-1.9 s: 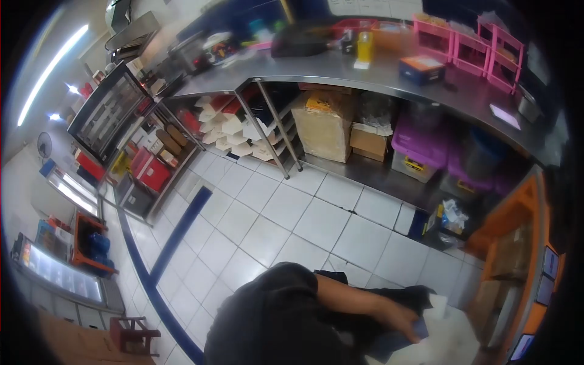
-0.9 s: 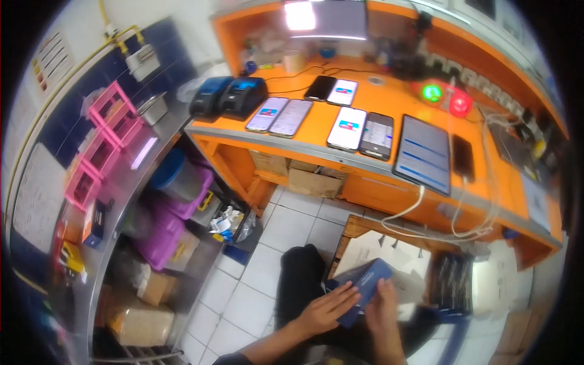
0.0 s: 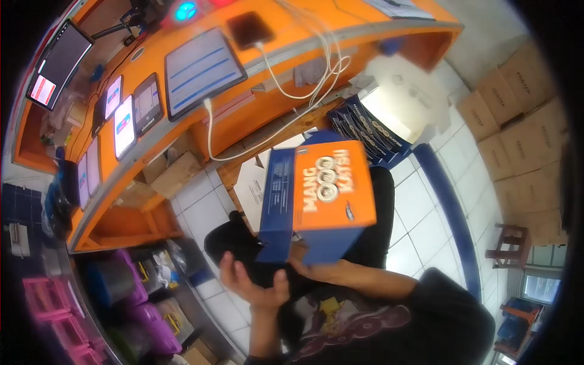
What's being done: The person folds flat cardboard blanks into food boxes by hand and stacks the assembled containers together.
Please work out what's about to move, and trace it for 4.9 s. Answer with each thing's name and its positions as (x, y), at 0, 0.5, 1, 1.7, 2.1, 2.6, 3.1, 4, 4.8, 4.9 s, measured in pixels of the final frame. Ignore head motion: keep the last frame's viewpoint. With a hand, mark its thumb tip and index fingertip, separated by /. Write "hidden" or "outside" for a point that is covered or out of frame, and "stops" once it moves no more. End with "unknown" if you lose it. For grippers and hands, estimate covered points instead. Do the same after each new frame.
blue and orange cardboard food box: (318, 196) (332, 242) (313, 234) (400, 102) (401, 95) stops
blue and orange cardboard food box: (255, 181) (255, 181) (255, 181) (255, 181) (255, 181) (273, 196) (273, 198) (273, 202) (276, 202) (281, 221)
left hand: (276, 273)/(244, 255) (292, 259)/(286, 250) (282, 249)/(260, 241) (280, 248)/(274, 238) (253, 234)/(251, 231) (260, 226)/(237, 221) (256, 223)/(248, 224) (256, 225)/(248, 223) (252, 225)/(239, 218) (247, 234)/(238, 223)
right hand: (284, 259)/(274, 246) (283, 274)/(271, 260) (301, 270)/(288, 254) (380, 123)/(382, 109) (318, 200)/(315, 186) (331, 187)/(347, 167) (333, 186)/(344, 182) (335, 186)/(340, 179) (344, 205)/(338, 189) (347, 208)/(343, 192)

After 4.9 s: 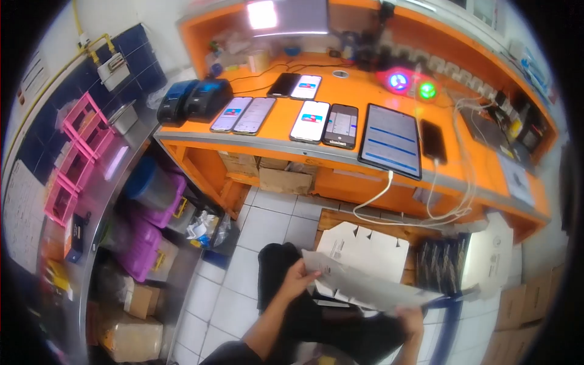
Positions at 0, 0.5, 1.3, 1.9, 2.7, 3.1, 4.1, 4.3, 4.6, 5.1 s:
blue and orange cardboard food box: (367, 284) (368, 276) (358, 261) (365, 259) (372, 259) (382, 262) (439, 306) (416, 301) (387, 296) (364, 273)
left hand: (320, 272)/(319, 260) (310, 273)/(311, 267) (330, 273)/(325, 256) (334, 288)/(339, 283) (339, 285)/(335, 280) (319, 281)/(309, 280) (315, 300)/(335, 290) (323, 294)/(340, 279) (313, 288)/(312, 257) (325, 264)/(322, 263)
right hand: (395, 309)/(400, 297) (388, 296)/(394, 286) (359, 294)/(361, 288) (359, 288)/(363, 285) (375, 295)/(377, 291) (366, 301)/(370, 298) (408, 315)/(418, 289) (398, 312)/(398, 303) (394, 310)/(394, 303) (365, 295)/(386, 273)

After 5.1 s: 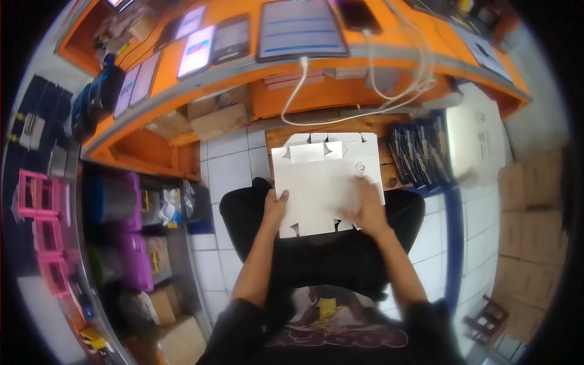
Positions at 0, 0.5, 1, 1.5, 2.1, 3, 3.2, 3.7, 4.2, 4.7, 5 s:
blue and orange cardboard food box: (324, 189) (329, 176) (330, 177) (333, 179) (333, 178) (356, 177) (336, 181) (329, 180) (326, 181) stops
left hand: (287, 189)/(285, 189) (299, 222)/(297, 200) (295, 216)/(297, 208) (295, 210)/(292, 207) (294, 194)/(283, 185) (374, 190)/(343, 170) (298, 183)/(299, 185) (279, 199)/(285, 200) (263, 209)/(264, 203) (272, 228)/(278, 204) (275, 231)/(281, 207)
right hand: (343, 210)/(357, 177) (327, 205)/(328, 201) (324, 205)/(326, 201) (358, 218)/(353, 200) (346, 211)/(346, 208) (351, 202)/(352, 187) (330, 233)/(329, 201) (323, 231)/(320, 218) (325, 230)/(324, 218) (327, 232)/(326, 216) (326, 224)/(330, 214)

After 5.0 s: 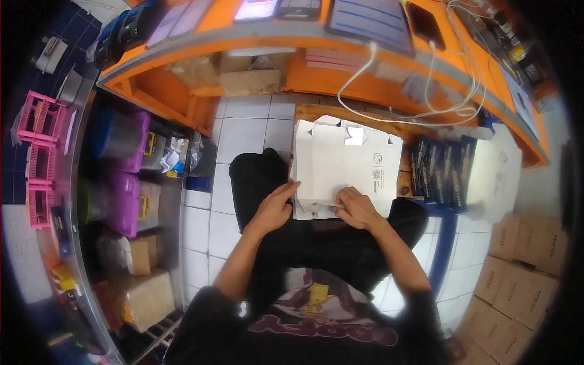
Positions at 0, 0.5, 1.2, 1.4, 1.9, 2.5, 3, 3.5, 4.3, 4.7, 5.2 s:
blue and orange cardboard food box: (347, 170) (347, 169) (350, 167) (354, 169) (363, 170) (366, 163) (318, 138) (349, 200) (333, 190) (367, 217) (373, 198)
left hand: (285, 205)/(297, 182) (303, 212)/(294, 178) (308, 187)/(303, 172) (324, 187)/(321, 182) (329, 199)/(330, 199) (340, 187)/(337, 185) (291, 178)/(292, 176) (318, 187)/(305, 161) (322, 207)/(322, 200) (347, 220)/(344, 203) (334, 213)/(353, 201)
right hand: (337, 211)/(342, 203) (340, 197)/(343, 196) (349, 187)/(352, 187) (344, 187)/(347, 185) (348, 202)/(344, 180) (379, 190)/(381, 189) (385, 202)/(406, 184) (382, 229)/(394, 211) (366, 220)/(377, 218) (351, 212)/(352, 204) (385, 190)/(381, 183)

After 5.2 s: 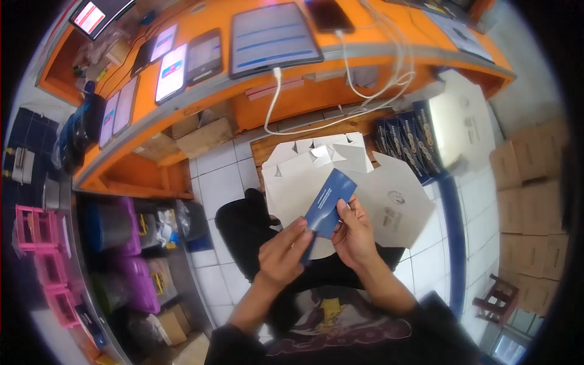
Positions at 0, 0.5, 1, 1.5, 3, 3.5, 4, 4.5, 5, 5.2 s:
blue and orange cardboard food box: (347, 205) (343, 199) (363, 244) (337, 245) (458, 123) stops
blue and orange cardboard food box: (301, 178) (301, 178) (301, 178) (301, 178) (321, 194) stops
left hand: (303, 241)/(312, 227) (318, 241)/(302, 211) (324, 251)/(319, 244) (293, 228)/(294, 218) (296, 259)/(295, 252) (280, 255)/(284, 246) (283, 248)/(283, 236) (281, 250)/(285, 238) stops
right hand: (344, 201)/(338, 196) (317, 235)/(316, 227) (314, 261)/(310, 248) (334, 275)/(329, 257) (334, 236)/(328, 226) (336, 239)/(332, 225) (331, 232)/(331, 225) (332, 236)/(331, 225) stops

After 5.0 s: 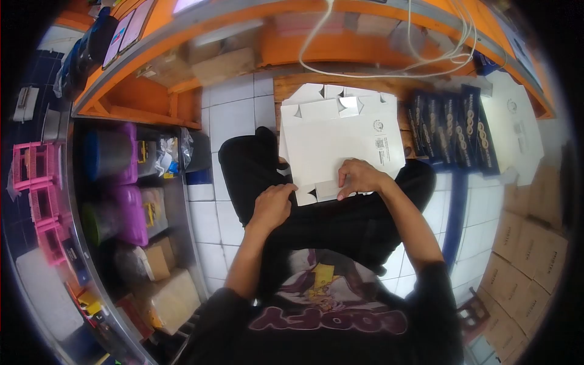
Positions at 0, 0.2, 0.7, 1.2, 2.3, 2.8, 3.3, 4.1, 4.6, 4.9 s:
blue and orange cardboard food box: (339, 148) (338, 148) (338, 141) (355, 138) (352, 127) (357, 162) (338, 177) (371, 175) (367, 177) (368, 159)
left hand: (285, 200)/(293, 189) (286, 200)/(294, 191) (294, 190)/(298, 171) (314, 173)/(313, 171) (314, 160)/(310, 161) (297, 175)/(285, 155) (272, 182)/(279, 171) (326, 213)/(324, 186) (312, 199)/(314, 177) (315, 211)/(309, 183)
right hand: (341, 199)/(345, 186) (340, 199)/(344, 186) (347, 170)/(347, 170) (337, 169)/(344, 165) (369, 172)/(369, 153) (371, 194)/(385, 172) (356, 191)/(347, 175) (351, 177)/(339, 175) (337, 189)/(320, 187) (321, 201)/(321, 196)

